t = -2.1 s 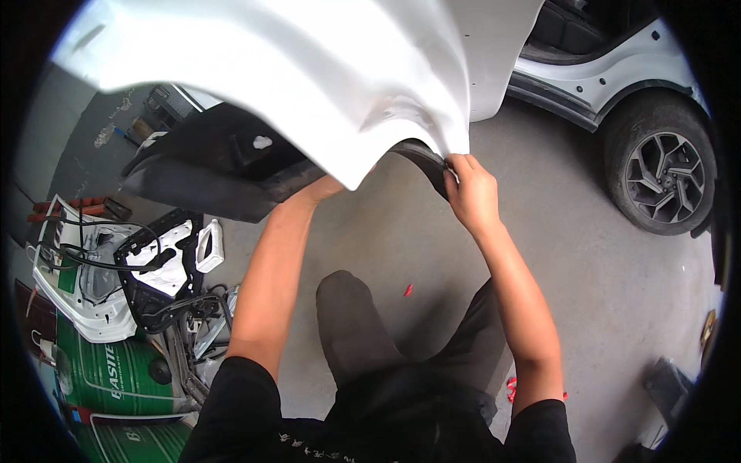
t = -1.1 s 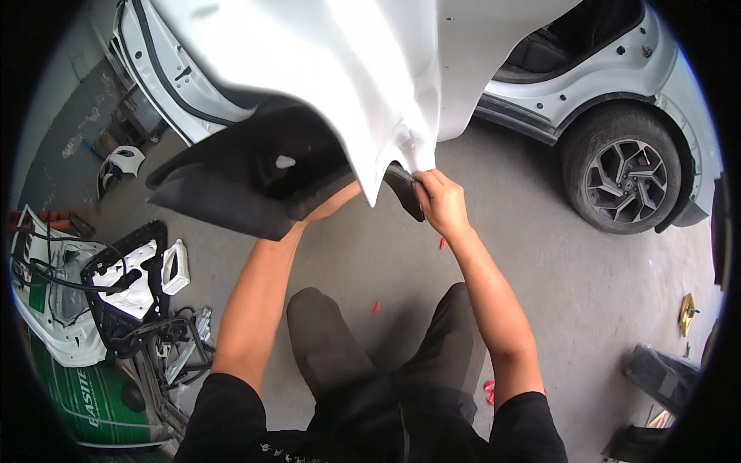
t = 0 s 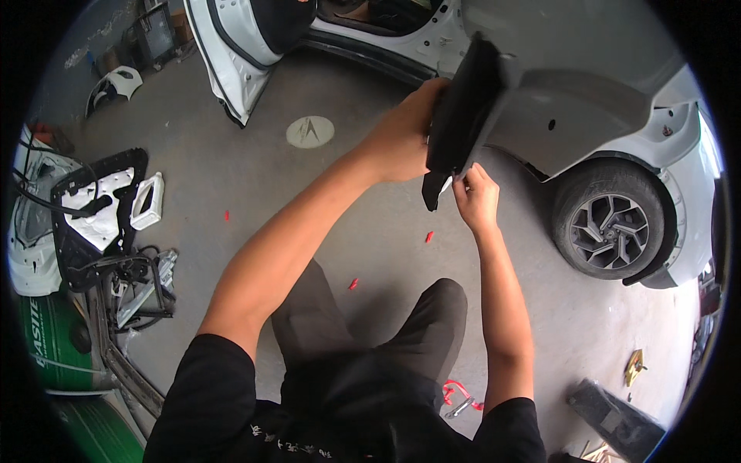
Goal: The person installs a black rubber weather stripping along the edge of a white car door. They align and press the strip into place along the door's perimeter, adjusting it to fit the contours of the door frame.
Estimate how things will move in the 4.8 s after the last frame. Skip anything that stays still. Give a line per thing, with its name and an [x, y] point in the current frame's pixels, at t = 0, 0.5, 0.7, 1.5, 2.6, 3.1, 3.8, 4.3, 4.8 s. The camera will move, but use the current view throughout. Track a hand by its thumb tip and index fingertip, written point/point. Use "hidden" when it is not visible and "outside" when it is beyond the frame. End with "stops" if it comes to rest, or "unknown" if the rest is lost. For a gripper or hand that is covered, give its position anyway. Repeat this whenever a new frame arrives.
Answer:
black rubber weather strip with molded trim: [454, 133] [478, 121] [479, 123] [424, 127] [387, 132] [337, 129] [392, 131] [370, 119] [364, 114]
white car door: [567, 64] [588, 53] [598, 46] [556, 86] [508, 93] [444, 78] [364, 43] [369, 41] [363, 36]
left hand: [453, 156]/[448, 108] [439, 141]/[458, 95] [439, 139]/[458, 92] [435, 155]/[442, 119] [422, 151]/[412, 130] [428, 152]/[431, 142] [403, 143]/[408, 135] [400, 138]/[406, 131] [394, 136]/[401, 128]
right hand: [459, 176]/[461, 172] [459, 169]/[461, 162] [456, 172]/[459, 166] [448, 183]/[452, 180] [450, 188]/[451, 187] [441, 195]/[440, 193] [436, 203]/[438, 204] stops

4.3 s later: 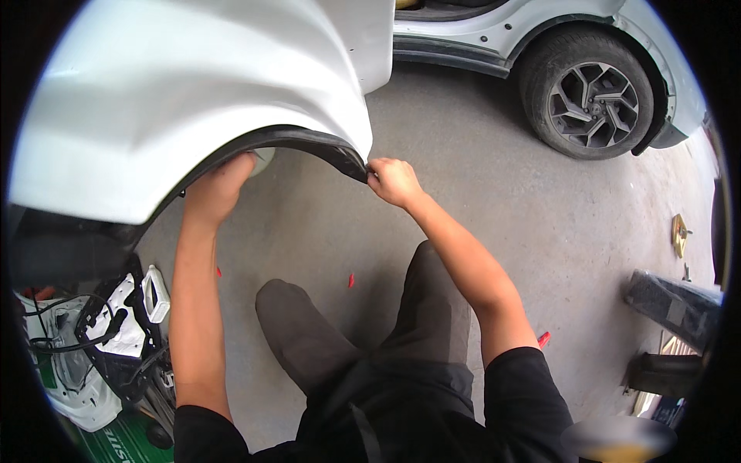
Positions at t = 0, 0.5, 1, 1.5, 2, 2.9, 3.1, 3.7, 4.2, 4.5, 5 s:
black rubber weather strip with molded trim: [237, 144] [228, 144] [231, 142] [218, 151] [225, 155] [226, 149] [222, 150] [219, 151] [223, 153] [228, 169] [243, 174]
white car door: [208, 69] [202, 69] [207, 49] [188, 47] [191, 31] [191, 31] [191, 31] [191, 31] [191, 31] [148, 53] [149, 37]
left hand: [246, 155]/[249, 144] [240, 157]/[242, 145] [264, 152]/[266, 134] [257, 153]/[261, 147] [257, 159]/[262, 134] [246, 165]/[251, 131] [238, 167]/[231, 123] [235, 169]/[227, 124] [250, 163]/[243, 125] [268, 164]/[269, 135] [284, 152]/[288, 128]
right hand: [373, 174]/[376, 174] [373, 174]/[376, 172] [367, 178]/[370, 175] [371, 174]/[374, 173] [370, 162]/[369, 156] [368, 179]/[372, 179] [367, 179]/[371, 180] [385, 158]/[386, 157] [378, 180]/[380, 174] [334, 169]/[334, 131] [309, 150]/[304, 126]

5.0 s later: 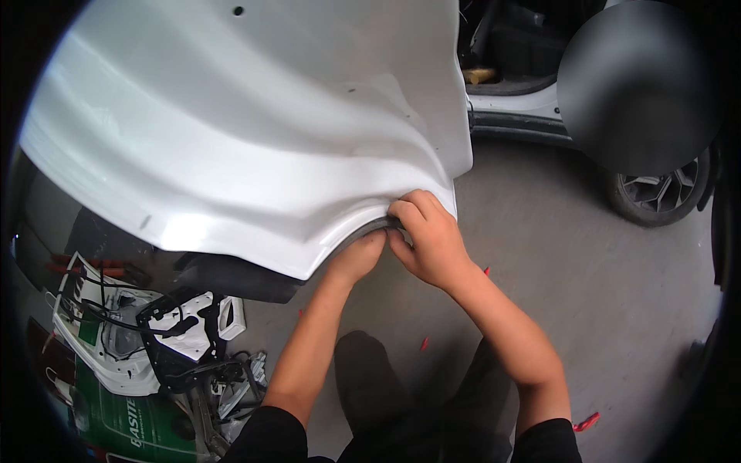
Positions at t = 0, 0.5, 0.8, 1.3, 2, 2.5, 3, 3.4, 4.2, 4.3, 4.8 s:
black rubber weather strip with molded trim: [347, 240] [332, 257] [338, 259] [336, 256] [311, 265] [381, 241] [391, 257] [394, 276] [334, 253] [331, 257] [318, 242]
white car door: [266, 104] [289, 98] [278, 95] [254, 96] [293, 49] outside outside outside outside [372, 24] [313, 113]
left hand: [381, 227]/[386, 208] [242, 292]/[244, 199] [259, 305]/[252, 206] [234, 295]/[236, 204] [333, 266]/[300, 205] [383, 282]/[317, 192] [357, 326]/[314, 205] [340, 339]/[315, 209] [250, 296]/[307, 192] [268, 307]/[299, 195] [320, 190]/[343, 162]
right hand: [400, 230]/[397, 212] [393, 231]/[394, 212] [400, 232]/[394, 217] [404, 233]/[397, 218] [372, 248]/[379, 215] [391, 229]/[384, 212] [421, 272]/[421, 250] [427, 281]/[429, 256] [400, 234]/[392, 218] [405, 230]/[400, 218] [407, 219]/[404, 205]

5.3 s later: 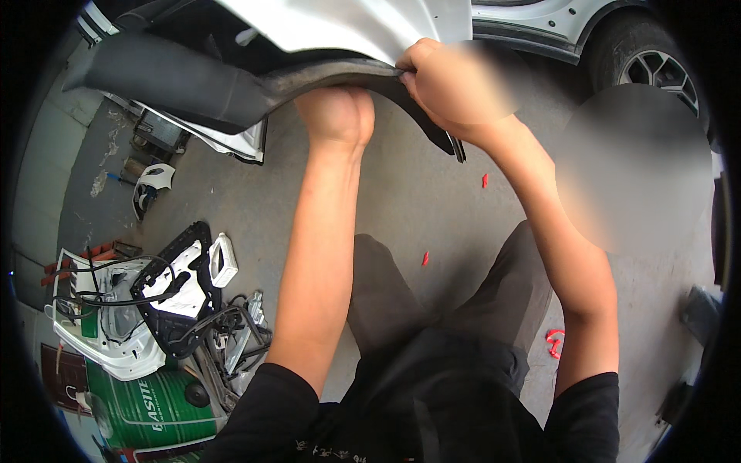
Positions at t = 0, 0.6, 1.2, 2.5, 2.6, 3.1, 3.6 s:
black rubber weather strip with molded trim: [301, 81] [325, 60] [325, 62] [329, 61] [326, 61] [319, 61] [307, 65]
white car door: [359, 23] [426, 37] [433, 28] [426, 33] [426, 34] [417, 36] [406, 34]
left hand: [305, 44]/[325, 26] [304, 46]/[324, 25] [324, 50]/[346, 35] [361, 57]/[378, 47] stops
right hand: [411, 77]/[407, 63] [426, 80]/[433, 74] [439, 100]/[440, 89] [426, 93]/[442, 88] [427, 95]/[443, 90] [427, 94]/[440, 88] [428, 94]/[426, 82]

